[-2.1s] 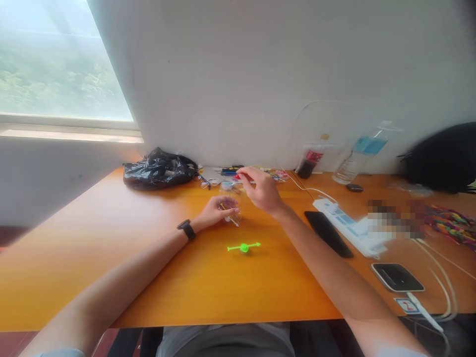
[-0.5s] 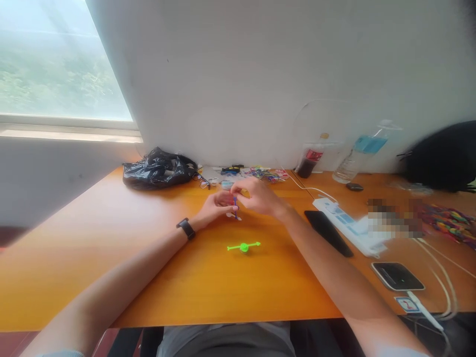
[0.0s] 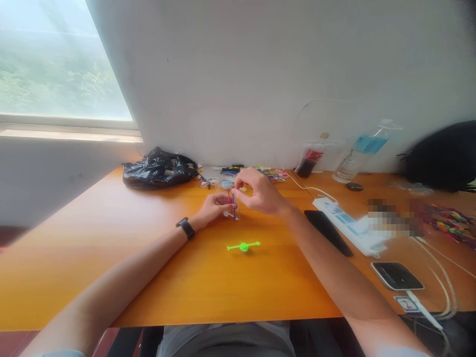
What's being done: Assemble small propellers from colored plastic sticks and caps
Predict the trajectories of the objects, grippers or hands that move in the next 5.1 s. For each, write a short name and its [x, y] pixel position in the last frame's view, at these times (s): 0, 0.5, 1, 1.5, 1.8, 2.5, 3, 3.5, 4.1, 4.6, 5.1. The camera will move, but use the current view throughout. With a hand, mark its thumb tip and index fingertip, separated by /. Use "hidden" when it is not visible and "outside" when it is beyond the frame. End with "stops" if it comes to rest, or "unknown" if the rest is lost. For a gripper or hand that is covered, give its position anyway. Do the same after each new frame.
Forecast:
clear plastic bag of propellers: [231, 208] [231, 202] [232, 208] [234, 209] [233, 207] [235, 210] [241, 213] [244, 209] [247, 205] [250, 214] [243, 226]
green stick propeller: [244, 247] [235, 241] [233, 182] [231, 197] [231, 197] [226, 201] [240, 194] [243, 194] [243, 195] [249, 207] [246, 217]
left hand: [239, 206]/[236, 204] [237, 205]/[235, 200] [239, 205]/[237, 202] [241, 212]/[239, 207] [232, 197]/[237, 199] [239, 212]/[239, 206] [215, 182]/[233, 192] [236, 209]/[246, 203] [242, 223]/[246, 206] [241, 221]/[242, 209] [245, 221]/[247, 218]
right hand: [236, 194]/[237, 195] [219, 226]/[223, 214] [236, 176]/[233, 178] [234, 183]/[236, 191] [236, 190]/[242, 196] [237, 190]/[239, 194] [245, 197]/[245, 202] [254, 202]/[249, 201] [256, 206]/[251, 206] [260, 204]/[256, 204] [250, 209]/[259, 190]

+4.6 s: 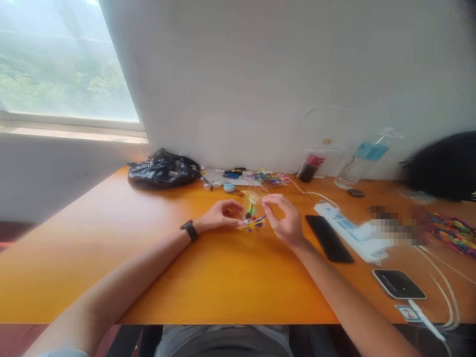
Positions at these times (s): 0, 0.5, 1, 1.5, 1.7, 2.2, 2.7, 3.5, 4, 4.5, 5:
clear plastic bag of propellers: [251, 217] [244, 229] [247, 235] [245, 232] [243, 232] [246, 234] stops
green stick propeller: [251, 210] [247, 221] [246, 227] stops
left hand: [243, 224]/[244, 212] [247, 224]/[249, 221] [246, 214]/[243, 221] [241, 207]/[236, 211] [240, 207]/[237, 205] [238, 206]/[240, 207] [243, 210]/[242, 207] [241, 209]/[240, 208] [244, 212]/[241, 211] [242, 211]/[240, 216] [244, 215]/[242, 215]
right hand: [262, 208]/[258, 207] [252, 213]/[261, 194] [256, 208]/[255, 212] [258, 207]/[256, 207] [256, 208]/[255, 204] [260, 207]/[257, 207] [251, 210]/[251, 210] [256, 210]/[253, 208] [251, 213]/[251, 210] [257, 212]/[252, 213] [249, 215]/[248, 217]

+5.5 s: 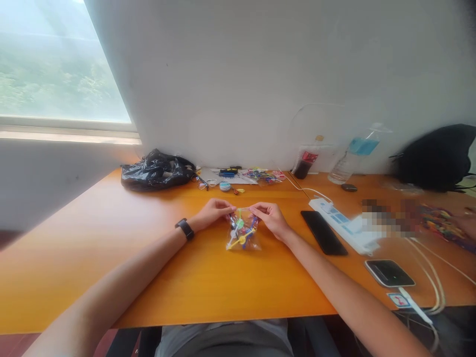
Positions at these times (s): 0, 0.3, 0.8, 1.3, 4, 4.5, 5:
clear plastic bag of propellers: [242, 231] [243, 236] [243, 227] [246, 168] [228, 170] stops
left hand: [238, 209]/[235, 215] [240, 212]/[235, 216] [236, 205]/[231, 209] [228, 196]/[227, 196] unknown
right hand: [250, 208]/[249, 212] [247, 213]/[247, 222] [251, 210]/[247, 210] [252, 160]/[250, 160] [249, 210]/[248, 212] [254, 207]/[252, 203] [258, 194]/[259, 187]

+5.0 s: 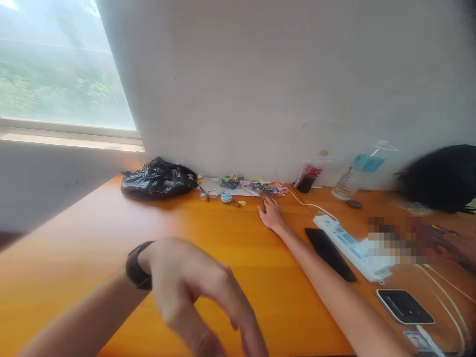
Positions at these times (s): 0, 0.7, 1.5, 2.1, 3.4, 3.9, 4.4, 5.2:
clear plastic parts bag: [260, 186] [255, 205] [220, 222] [218, 220] [185, 178] [211, 187] stops
green plastic stick: hidden hidden [211, 224] [213, 214] [215, 231] [218, 227] [224, 229] [209, 219]
green round cap: hidden hidden [211, 220] [212, 214] [218, 230] [220, 228] [227, 228] [207, 220]
red stick with pink cap: hidden hidden [220, 221] [210, 224] [222, 239] [237, 248] stops
blue stick propeller: hidden hidden hidden [216, 226] [232, 247] [237, 242] [251, 250] [251, 250]
white stick propeller: hidden hidden hidden hidden [227, 241] [230, 241] [241, 248] [241, 248]
left hand: [237, 343]/[275, 346] [220, 224]/[220, 213] [219, 227]/[218, 222] [215, 205]/[203, 220] [183, 176]/[179, 173] [211, 194]/[206, 190] [220, 239]/[221, 219] [207, 225]/[208, 219]
right hand: [260, 207]/[261, 200] [260, 198]/[257, 191] [233, 202]/[236, 202] [239, 235]/[230, 224] [225, 260]/[217, 230] [231, 249]/[220, 237] [233, 230]/[233, 234] [209, 219]/[208, 220]

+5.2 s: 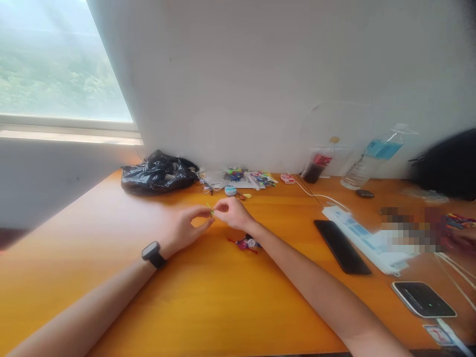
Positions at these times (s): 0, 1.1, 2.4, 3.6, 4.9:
green plastic stick: [213, 213] [223, 217] [229, 224] stops
black plastic stick: hidden [233, 231] [243, 233] [220, 220] [223, 208]
black round cap: hidden hidden hidden [217, 217] [205, 223]
right hand: [214, 213]/[213, 214] [222, 218]/[223, 214] [251, 239]/[245, 241] [214, 203]/[215, 203] [227, 217]/[220, 214]

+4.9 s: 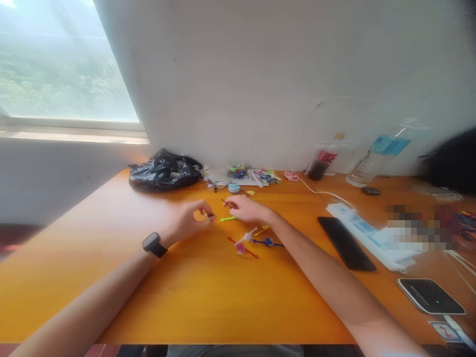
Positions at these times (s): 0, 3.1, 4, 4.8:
red stick with pink cap: [241, 248] [244, 254] [230, 231] [218, 214]
left hand: [214, 218]/[212, 216] [241, 257]/[249, 258] [227, 233]/[234, 231] [213, 216]/[217, 214]
right hand: [231, 213]/[225, 210] [360, 258]/[312, 239] [234, 231]/[235, 231] [215, 213]/[219, 211]

